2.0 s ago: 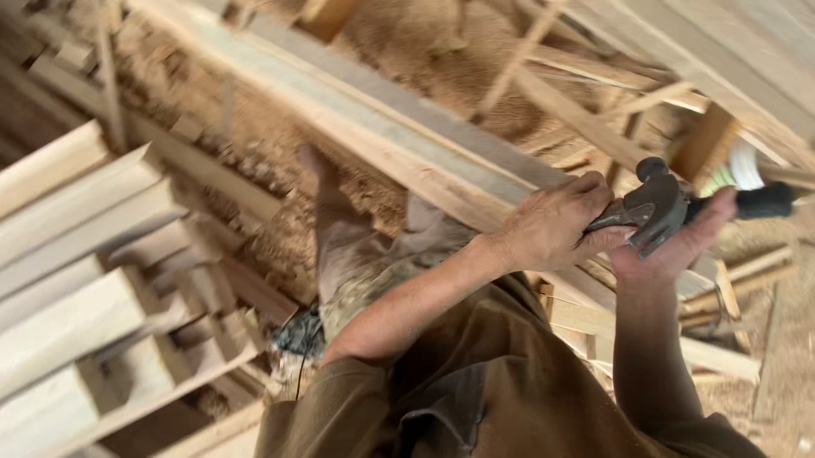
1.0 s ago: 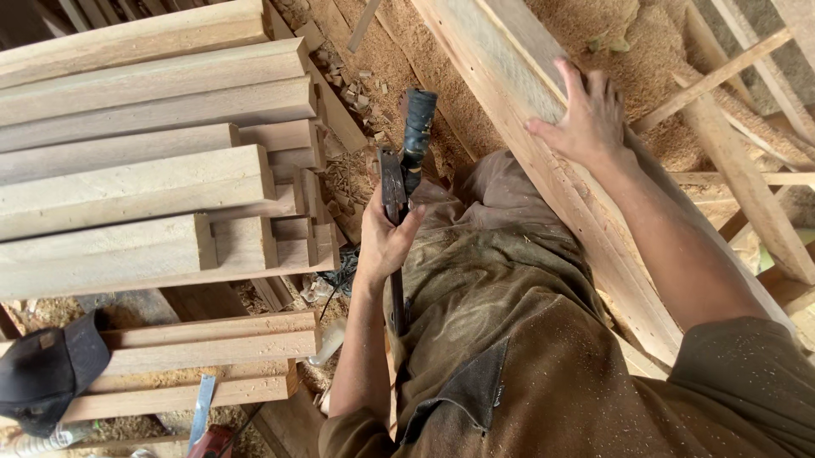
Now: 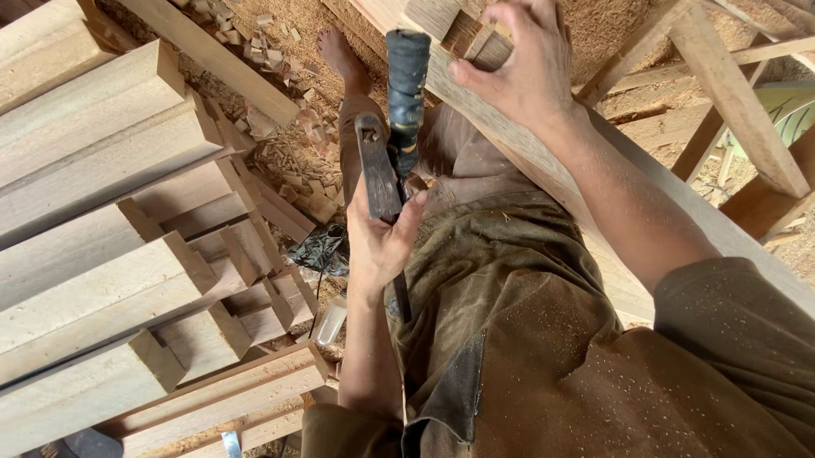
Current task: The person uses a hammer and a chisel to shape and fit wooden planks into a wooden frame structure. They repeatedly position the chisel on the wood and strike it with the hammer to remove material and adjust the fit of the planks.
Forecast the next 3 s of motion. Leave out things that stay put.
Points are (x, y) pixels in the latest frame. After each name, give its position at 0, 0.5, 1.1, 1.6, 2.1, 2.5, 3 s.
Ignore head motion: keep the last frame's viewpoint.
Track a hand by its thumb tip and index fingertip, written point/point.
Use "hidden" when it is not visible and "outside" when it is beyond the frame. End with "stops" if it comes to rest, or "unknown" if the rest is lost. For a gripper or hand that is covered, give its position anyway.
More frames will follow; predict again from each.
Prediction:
metal claw hammer: (383, 204) (376, 196) (453, 104) (394, 100) (304, 212) (100, 121) (120, 108)
chisel with dark wrapped handle: (405, 125) (397, 118) (592, 86) (518, 57) (439, 27) (413, 44) (414, 37)
long notched wooden plank: (624, 181) (625, 159) stops
left hand: (422, 192)/(406, 173) (416, 183)/(400, 169) (455, 133)/(453, 100) (414, 95)/(407, 101) (318, 185)/(319, 188) (18, 30)/(46, 54) outside
right hand: (462, 63)/(502, 9) (457, 190)/(459, 156) (685, 18)/(604, 56) unknown

